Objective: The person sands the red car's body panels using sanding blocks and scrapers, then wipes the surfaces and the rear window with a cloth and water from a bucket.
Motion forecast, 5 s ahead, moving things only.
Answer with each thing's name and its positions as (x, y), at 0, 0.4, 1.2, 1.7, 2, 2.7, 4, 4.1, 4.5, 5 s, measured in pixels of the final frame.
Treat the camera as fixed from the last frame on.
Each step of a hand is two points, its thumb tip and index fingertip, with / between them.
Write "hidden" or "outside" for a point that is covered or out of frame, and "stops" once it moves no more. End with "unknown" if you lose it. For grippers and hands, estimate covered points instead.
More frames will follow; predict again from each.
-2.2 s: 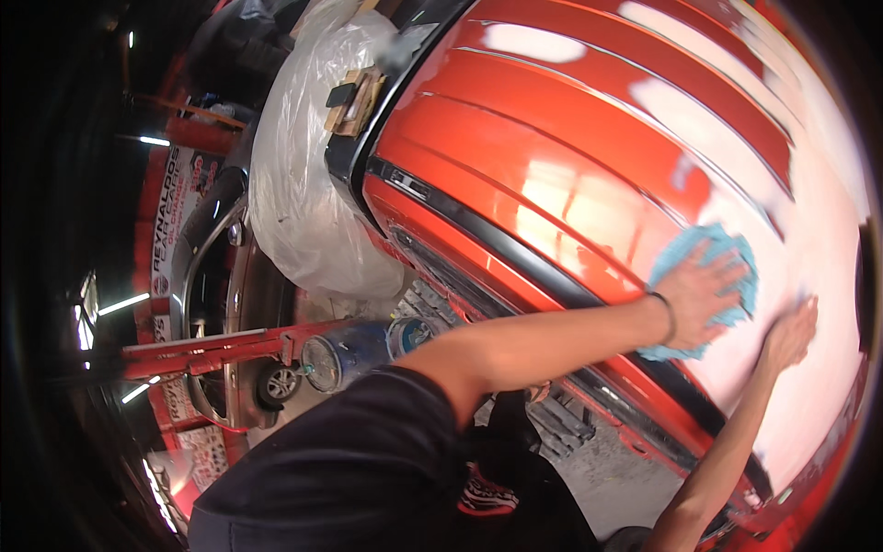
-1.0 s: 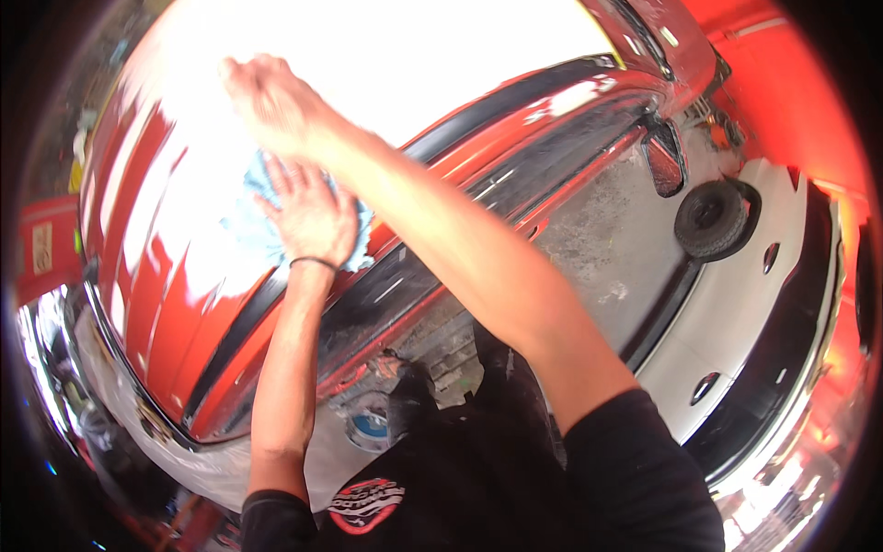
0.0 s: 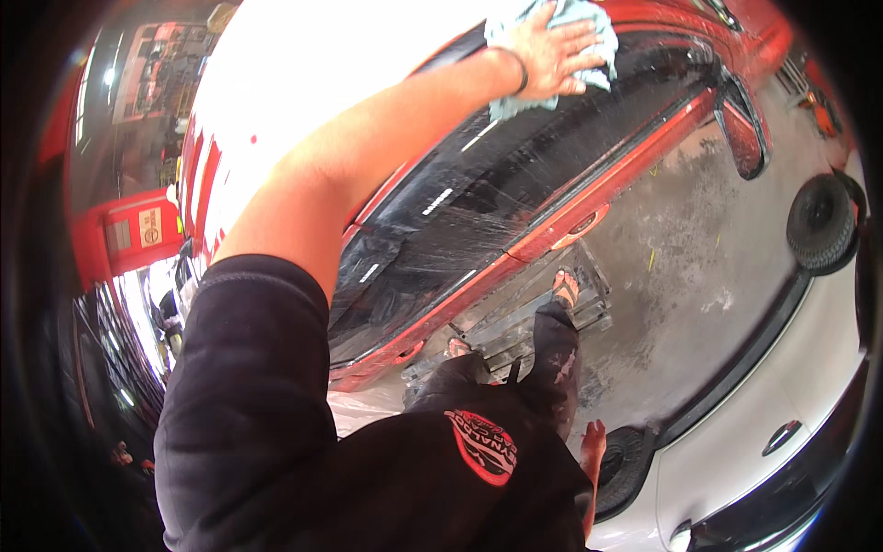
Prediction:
light blue cloth: (552, 52) (356, 226) (290, 365) (292, 360) (295, 374) (281, 351) (304, 364) (293, 358) (297, 327) (294, 268)
left hand: (579, 86)/(600, 56) (385, 250)/(384, 216) (283, 366)/(285, 367) (280, 343)/(279, 353) (279, 372)/(292, 378) (273, 356)/(273, 353) (304, 363)/(295, 364) (292, 342)/(279, 347) (323, 334)/(297, 312) (194, 374)/(171, 352)
right hand: (590, 422)/(598, 419) (617, 377)/(632, 365) (259, 276)/(247, 252) (259, 276)/(252, 248) (258, 277)/(251, 247) (261, 275)/(251, 245) (260, 284)/(246, 263) (259, 283)/(243, 263) (313, 316)/(314, 298) (277, 308)/(261, 266)

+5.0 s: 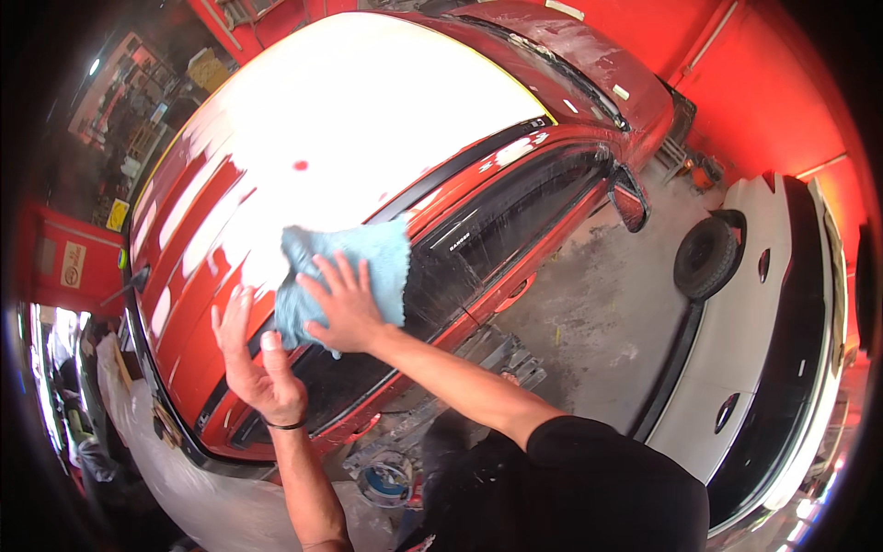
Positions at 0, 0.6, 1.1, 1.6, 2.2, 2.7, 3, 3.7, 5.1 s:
light blue cloth: (345, 280) (486, 166) (566, 142) (593, 147) (564, 145) (613, 156) (573, 154) (608, 148) (418, 323)
left hand: (268, 334)/(248, 295) (501, 136)/(497, 112) (522, 159)/(522, 127) (513, 162)/(512, 130) (514, 155)/(513, 128) (521, 146)/(518, 128) (517, 147)/(514, 130) (525, 146)/(524, 128) (488, 185)/(495, 155)
right hand: (311, 322)/(307, 275) (475, 148)/(502, 132) (582, 128)/(596, 133) (608, 134)/(617, 136) (542, 134)/(557, 128) (624, 161)/(629, 156) (557, 147)/(577, 142) (578, 139)/(590, 132) (450, 319)/(458, 317)

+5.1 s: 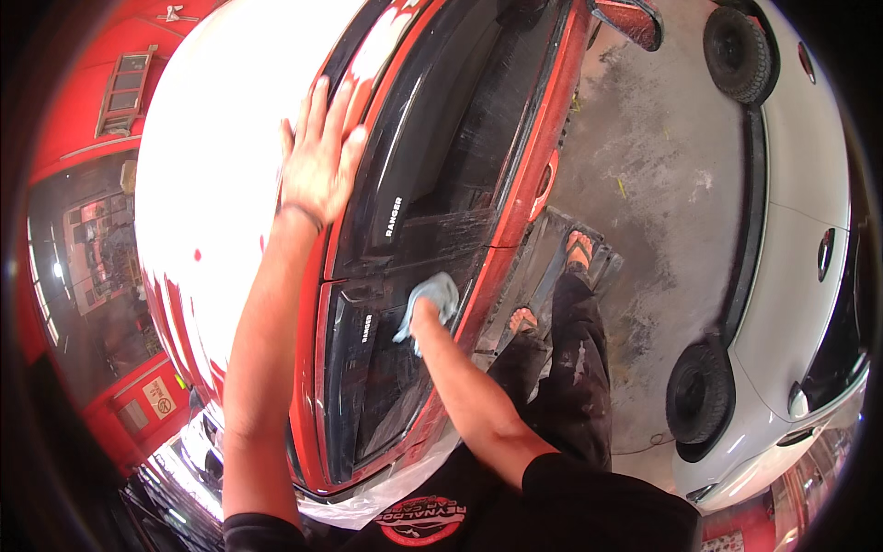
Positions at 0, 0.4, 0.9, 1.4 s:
light blue cloth: (429, 305) (418, 105) (411, 67) (404, 31)
left hand: (367, 127)/(351, 78) (344, 130)/(318, 89) (300, 163)/(277, 150) (296, 415)/(287, 417)
right hand: (464, 279)/(472, 273) (393, 109)/(412, 69) unknown

